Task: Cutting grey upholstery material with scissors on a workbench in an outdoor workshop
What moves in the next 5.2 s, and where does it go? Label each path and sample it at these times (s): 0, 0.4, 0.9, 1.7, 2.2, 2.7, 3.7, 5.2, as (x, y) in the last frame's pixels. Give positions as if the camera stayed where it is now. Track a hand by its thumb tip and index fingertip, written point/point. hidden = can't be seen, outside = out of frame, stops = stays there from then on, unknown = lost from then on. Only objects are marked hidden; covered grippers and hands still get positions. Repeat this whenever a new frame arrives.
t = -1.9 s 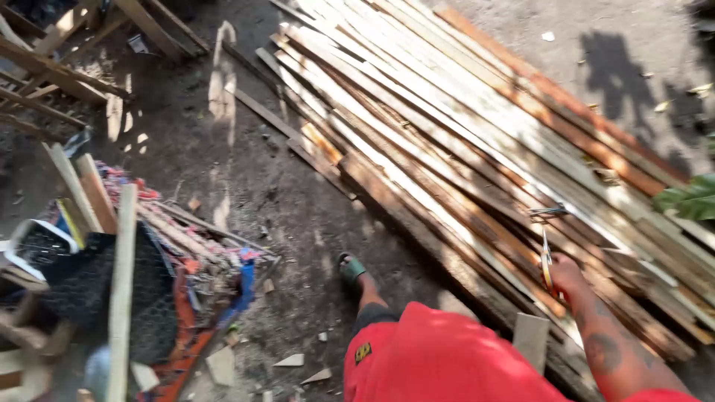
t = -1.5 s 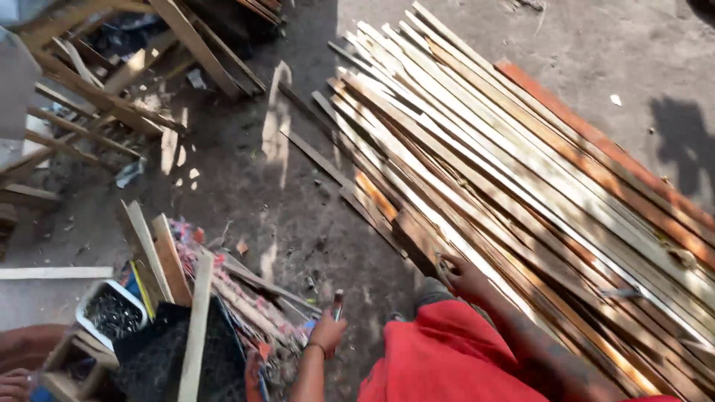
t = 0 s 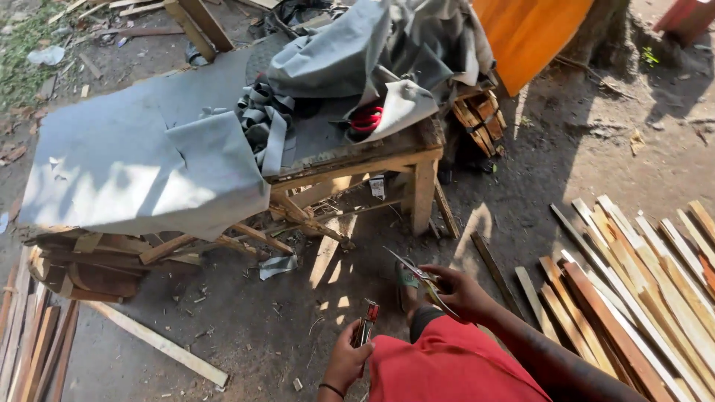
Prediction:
gold-handled scissors: (428, 286) (374, 217) (319, 179) (252, 208) (245, 171) (236, 170) (191, 188) (179, 185)
metal staple gun: (365, 325) (326, 245) (318, 125) (307, 123) stops
grey upholstery sheet: (168, 173) (168, 173) (168, 173) (168, 173) (168, 173) (166, 169) (171, 165) (181, 161)
left hand: (372, 341)/(362, 320) (329, 253)/(319, 238) (315, 140)/(313, 124) (161, 247)/(164, 245) (88, 234)/(93, 238) (89, 224)/(88, 235) (74, 209)/(77, 213) (115, 213)/(116, 200)
right hand: (426, 294)/(417, 272) (369, 228)/(368, 219) (313, 190)/(314, 186) (241, 218)/(250, 214) (234, 177)/(251, 170) (224, 177)/(246, 169) (186, 196)/(192, 188) (176, 197)/(186, 178)

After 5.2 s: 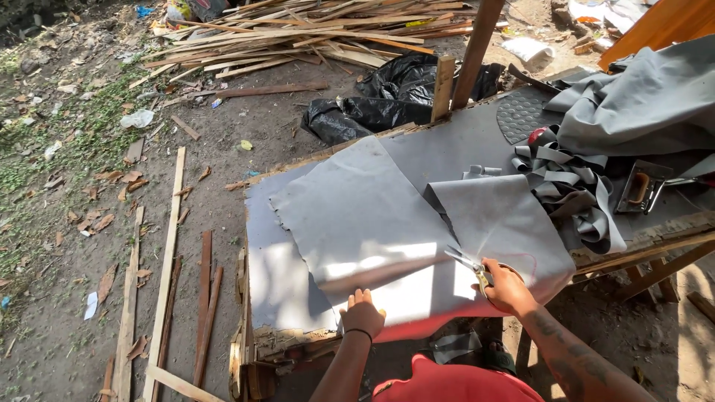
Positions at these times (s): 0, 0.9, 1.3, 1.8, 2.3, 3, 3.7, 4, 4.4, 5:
gold-handled scissors: (479, 271) (479, 279) (478, 276) (477, 276) (475, 275) (474, 274) (475, 280) (477, 279) (476, 279) (457, 267)
left hand: (381, 309)/(367, 291) (391, 319)/(369, 305) (393, 318)/(366, 300) (390, 321)/(367, 301) (389, 321)/(366, 301) (387, 322)/(366, 302) (394, 321)/(369, 308) (393, 322)/(369, 308) (372, 305)/(362, 302) (348, 234)/(326, 220)
right hand: (486, 287)/(483, 261) (481, 293)/(483, 268) (478, 291)/(480, 259) (475, 291)/(481, 259) (474, 292)/(479, 261) (473, 291)/(478, 258) (479, 294)/(480, 262) (479, 294)/(480, 262) (479, 294)/(479, 263) (458, 280)/(462, 262)

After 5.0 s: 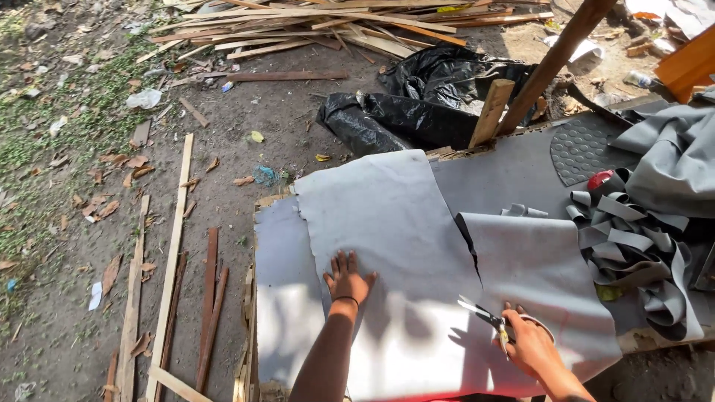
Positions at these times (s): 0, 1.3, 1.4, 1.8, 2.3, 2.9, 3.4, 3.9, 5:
gold-handled scissors: (498, 324) outside outside outside outside outside outside outside outside
grey upholstery sheet: (441, 279) (452, 281) (452, 281) (444, 278) (444, 284) (445, 292) (445, 296) (445, 297) (436, 316)
left hand: (374, 273)/(350, 252) outside outside/(384, 401) (382, 391)/(385, 385) (382, 392)/(370, 384) outside outside outside outside
right hand: (499, 341)/(504, 319) outside outside outside outside outside outside outside outside

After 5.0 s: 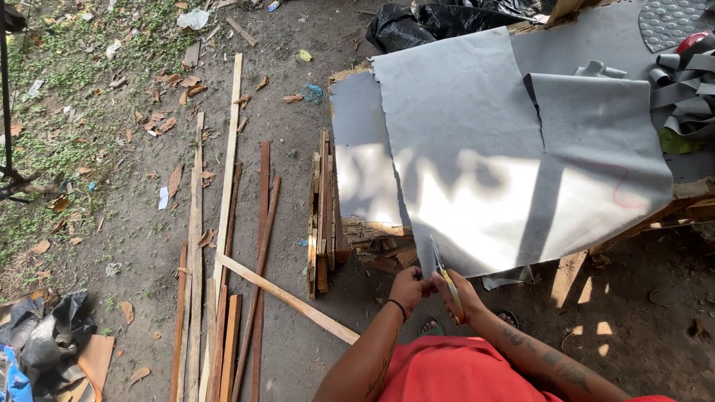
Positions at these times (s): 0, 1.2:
gold-handled scissors: (447, 279) (429, 248)
left hand: (437, 275)/(431, 276) (432, 299)/(423, 295)
right hand: (434, 272)/(438, 284) (415, 243)/(423, 250)

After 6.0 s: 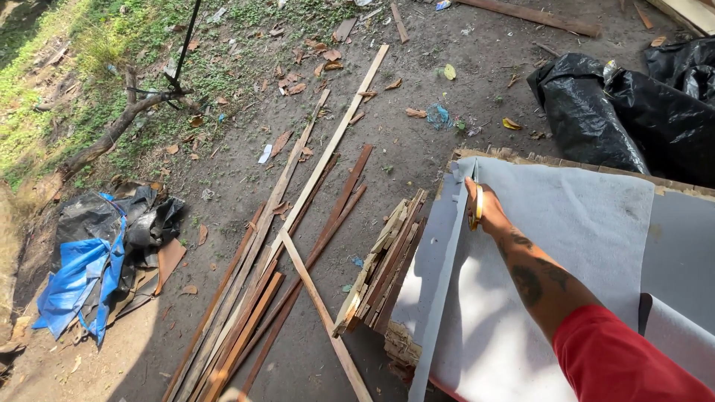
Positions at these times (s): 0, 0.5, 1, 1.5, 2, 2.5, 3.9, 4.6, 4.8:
gold-handled scissors: (476, 199) (509, 227) outside outside outside hidden outside outside outside
narrow grey upholstery strip: hidden hidden (420, 330) (409, 391) outside outside outside outside outside
right hand: (467, 176)/(468, 197) (497, 216)/(500, 228) outside outside outside unknown

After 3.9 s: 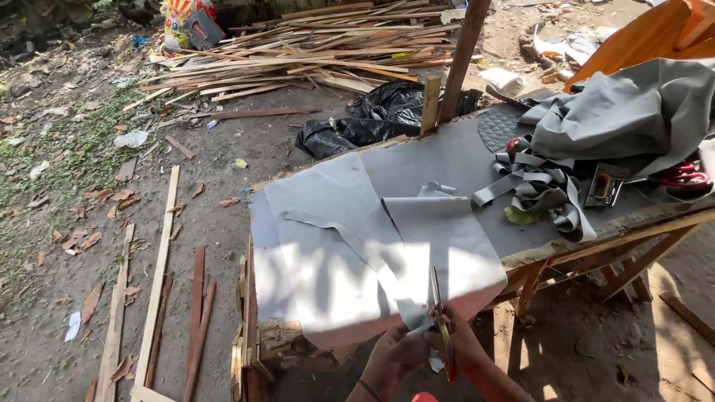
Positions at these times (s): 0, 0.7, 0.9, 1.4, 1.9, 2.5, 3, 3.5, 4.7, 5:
gold-handled scissors: (440, 322) (443, 294) (443, 299) (467, 366) (455, 366) (448, 372) (447, 375) (442, 373) (420, 370) (419, 373)
narrow grey upholstery strip: (378, 268) (380, 267) (387, 276) (402, 281) (410, 285) (411, 299) (405, 290) (402, 294) (376, 288) (375, 292)
left hand: (417, 337)/(417, 326) (414, 332)/(415, 330) (416, 334)/(416, 330) (426, 322)/(409, 271) (439, 333)/(420, 265) (432, 354)/(427, 303) (420, 333)/(414, 289) (416, 343)/(415, 299) (400, 340)/(393, 294) (400, 351)/(395, 310)
right hand: (427, 337)/(427, 316) (426, 315)/(430, 287) (431, 323)/(428, 292) (461, 374)/(442, 347) (441, 372)/(438, 367) (434, 373)/(432, 370) (433, 376)/(432, 377) (427, 378)/(430, 384) (407, 378)/(408, 373) (407, 378)/(406, 368)

